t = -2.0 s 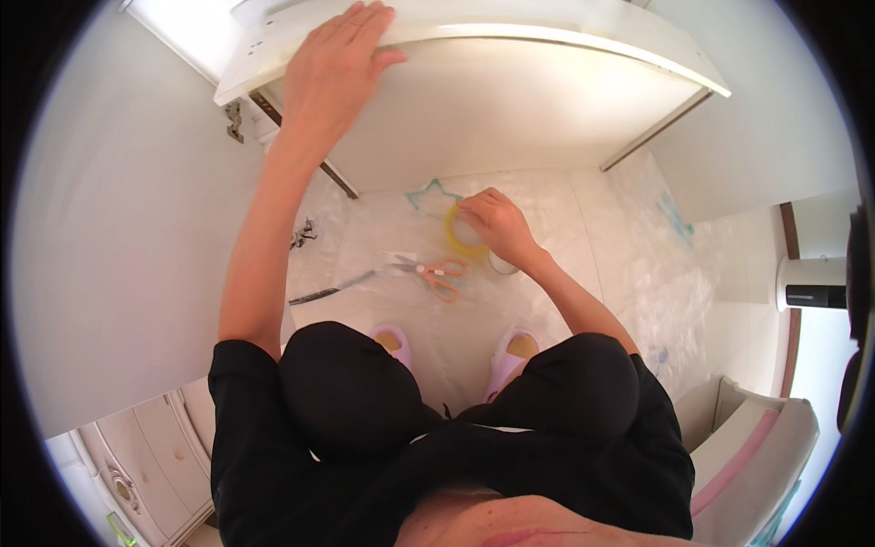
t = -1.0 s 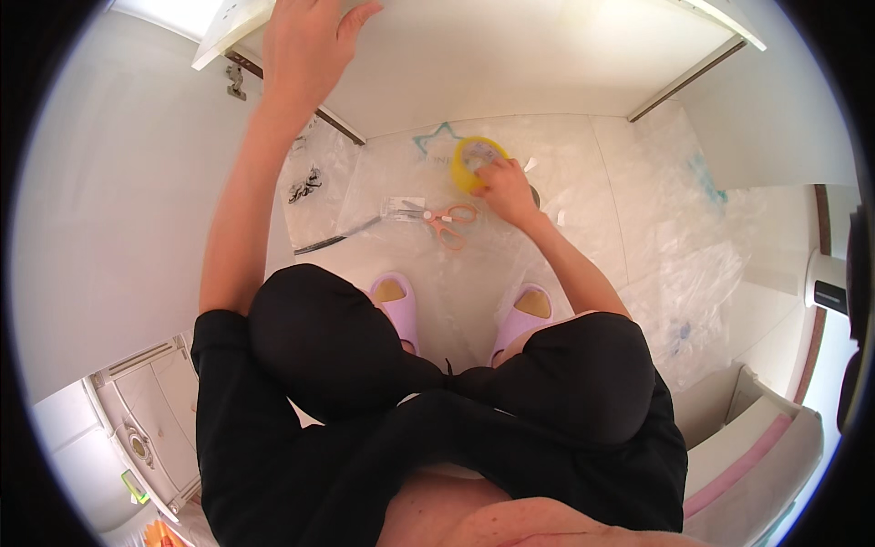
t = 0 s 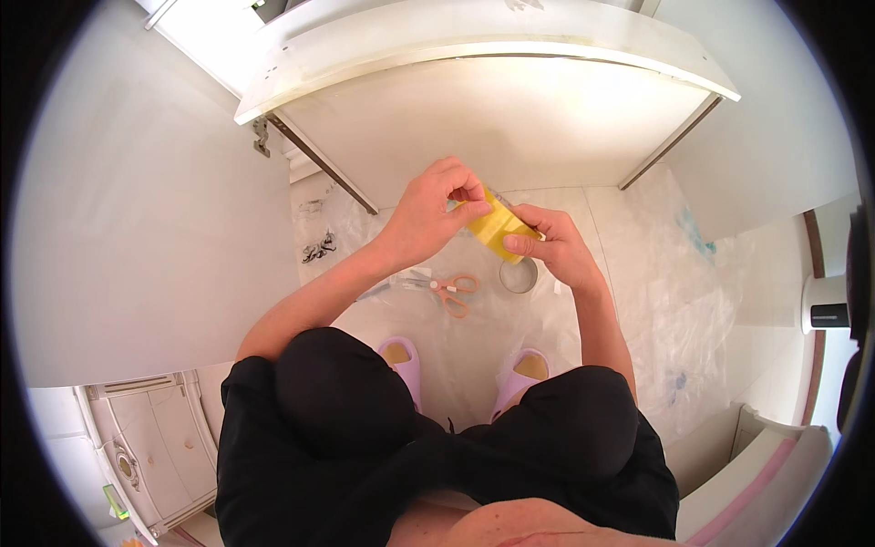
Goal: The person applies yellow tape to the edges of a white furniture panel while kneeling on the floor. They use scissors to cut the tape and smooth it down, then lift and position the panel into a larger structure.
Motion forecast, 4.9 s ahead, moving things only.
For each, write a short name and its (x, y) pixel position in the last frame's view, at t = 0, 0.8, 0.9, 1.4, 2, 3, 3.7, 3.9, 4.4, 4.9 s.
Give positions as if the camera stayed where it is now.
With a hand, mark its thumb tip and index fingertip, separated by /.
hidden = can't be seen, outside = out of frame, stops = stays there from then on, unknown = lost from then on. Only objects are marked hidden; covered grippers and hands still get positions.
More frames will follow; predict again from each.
yellow tape roll: (500, 226) (488, 227) (496, 217) (475, 228) (423, 207) (421, 208) (436, 192) (439, 185) stops
pink-handled scissors: (443, 289) (443, 289) (443, 289) (443, 289) (443, 289) (443, 289) (443, 289) (443, 289) (439, 286) (527, 231)
left hand: (483, 204)/(474, 201) (413, 154)/(407, 156) (411, 146)/(404, 149) (399, 76)/(389, 66) (415, 38)/(405, 35) (416, 38)/(433, 23) (415, 155)/(419, 151) (426, 161)/(437, 153) (429, 161)/(430, 146) (429, 163)/(426, 148)
right hand: (503, 239)/(496, 226) (487, 230)/(496, 188) (491, 224)/(500, 184) (471, 207)/(468, 197) (429, 167)/(424, 172) (426, 167)/(424, 171) (438, 163)/(434, 155) (472, 183)/(465, 173) (439, 293)/(451, 288) (522, 239)/(521, 228)

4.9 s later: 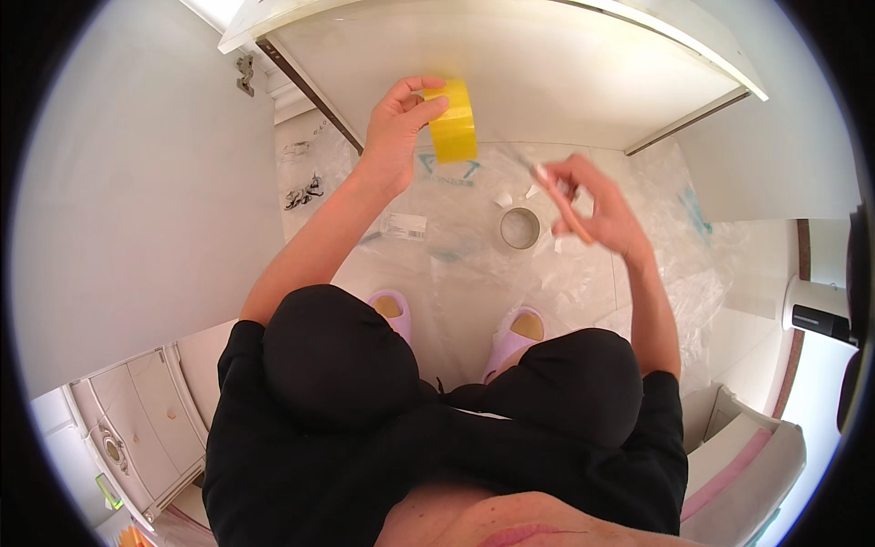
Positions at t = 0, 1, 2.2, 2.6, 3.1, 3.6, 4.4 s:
yellow tape roll: (451, 120) (448, 120) (415, 174) (418, 172) (427, 165) (431, 157) (493, 179)
pink-handled scissors: (550, 186) (516, 96) (478, 207) stops
left hand: (444, 101)/(440, 86) (443, 95)/(443, 84) (409, 143)/(408, 141) (414, 139)/(415, 136) (423, 135)/(423, 131) (432, 124)/(432, 118) (483, 155)/(480, 150)
right hand: (540, 193)/(538, 182) (515, 101)/(537, 105) (447, 108)/(430, 71) (496, 74)/(493, 42) (513, 38)/(496, 29) (496, 114)/(490, 104) (495, 187)/(500, 169)

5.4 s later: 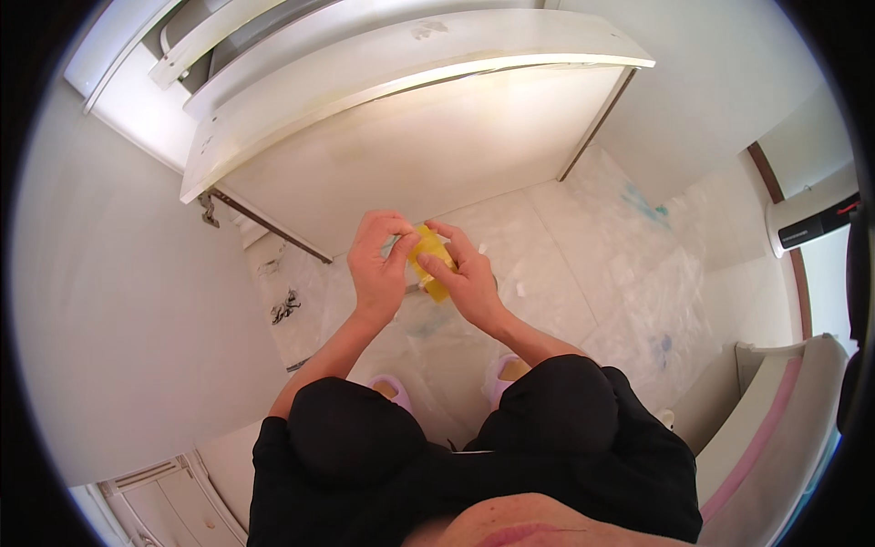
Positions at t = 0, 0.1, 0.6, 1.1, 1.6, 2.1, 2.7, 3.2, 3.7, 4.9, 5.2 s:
yellow tape roll: (432, 261) (435, 266) (438, 271) (496, 250) (563, 238) (579, 202) (621, 128) (609, 121) (598, 122) (566, 158) (566, 151)
left hand: (414, 239)/(411, 236) (414, 236)/(411, 234) (418, 242)/(415, 242) (477, 172)/(475, 175) (546, 168)/(537, 183) (565, 157)/(561, 155) (556, 30)/(544, 26) (547, 31)/(531, 26) (559, 33)/(556, 18) (580, 68)/(586, 38) (575, 65)/(587, 40)
right hand: (425, 255)/(433, 225) (426, 259)/(433, 228) (428, 257)/(431, 233) (493, 239)/(492, 215) (558, 236)/(566, 206) (579, 215)/(593, 173) (625, 109)/(627, 94) (614, 96)/(617, 89) (601, 99)/(606, 93) (569, 132)/(577, 134) (567, 122)/(580, 123)

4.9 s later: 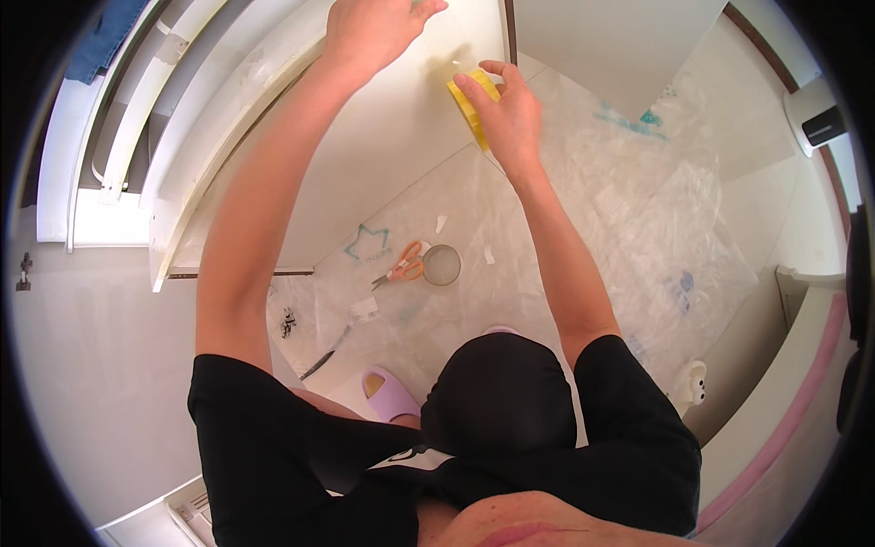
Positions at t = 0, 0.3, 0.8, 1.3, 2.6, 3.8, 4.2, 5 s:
yellow tape roll: (474, 107) (469, 99) (467, 96) (470, 91) (475, 97) (477, 96) (475, 98) (456, 160)
pink-handled scissors: (401, 269) (401, 269) (401, 269) (401, 269) hidden (516, 53) (514, 53) (518, 209)
left hand: (431, 1)/outside (426, 1)/outside (434, 25)/outside (449, 68)/(423, 43) (471, 81)/(440, 70) (477, 86)/(441, 72) (472, 83)/(440, 69) (457, 146)/(444, 123)
right hand: (457, 78)/(485, 71) (451, 68)/(482, 58) (446, 64)/(477, 56) (461, 65)/(482, 54) (369, 267)/(370, 248) (511, 71)/(563, 65) (509, 59)/(567, 55) (524, 216)/(531, 205)

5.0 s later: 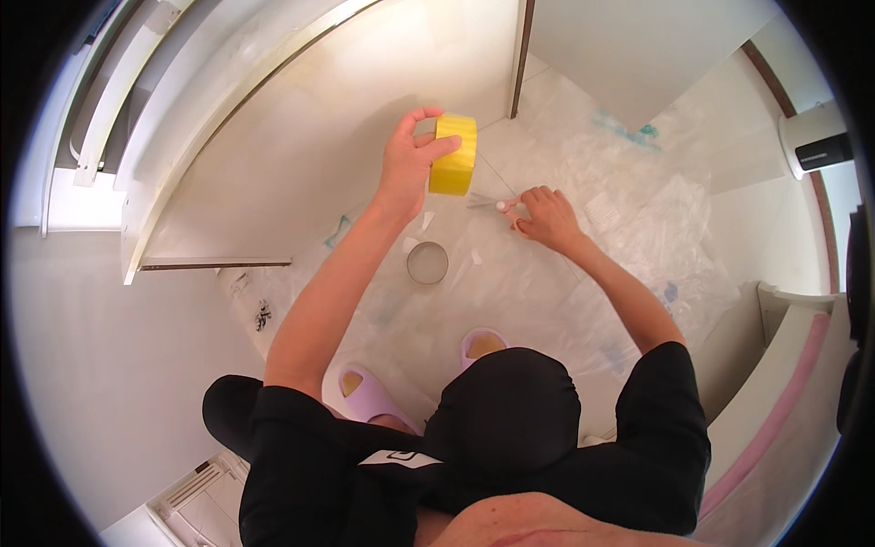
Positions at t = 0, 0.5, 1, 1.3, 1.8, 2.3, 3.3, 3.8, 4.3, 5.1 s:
yellow tape roll: (453, 155) (443, 185) (459, 191) (455, 190) (462, 162) (447, 207) (429, 225) (481, 217) (462, 232) (462, 232)
pink-handled scissors: (507, 208) (493, 231) (502, 234) stops
left hand: (457, 140)/(443, 115) (450, 188)/(438, 145) (457, 220)/(451, 165) (453, 224)/(439, 158) (452, 204)/(424, 145) (438, 192)/(449, 178) (434, 211)/(422, 208) (488, 224)/(483, 213) (334, 30)/(314, 2) (327, 32)/(318, 4)
right hand: (514, 216)/(521, 205) (493, 230)/(506, 225) (472, 152)/(470, 160) (473, 150)/(468, 166) (465, 176)/(457, 159) (468, 223)/(446, 199) (411, 87)/(438, 38) (385, 49)/outside (415, 2)/outside (426, 25)/outside

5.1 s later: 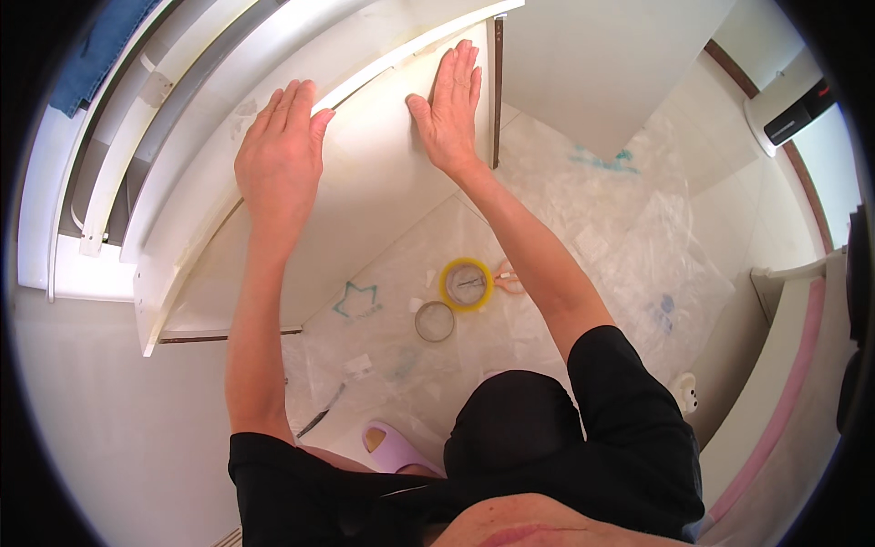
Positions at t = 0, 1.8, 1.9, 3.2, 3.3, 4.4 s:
left hand: (321, 113)/(310, 86) (200, 250)/(178, 239) (194, 257)/(172, 248) (169, 320)/(140, 316) (168, 321)/(140, 321) (150, 347)/(162, 327)
right hand: (409, 96)/(451, 48) (260, 157)/(258, 125) (262, 155)/(259, 122) (290, 181)/(257, 142) (298, 174)/(264, 134) (328, 159)/(295, 126)

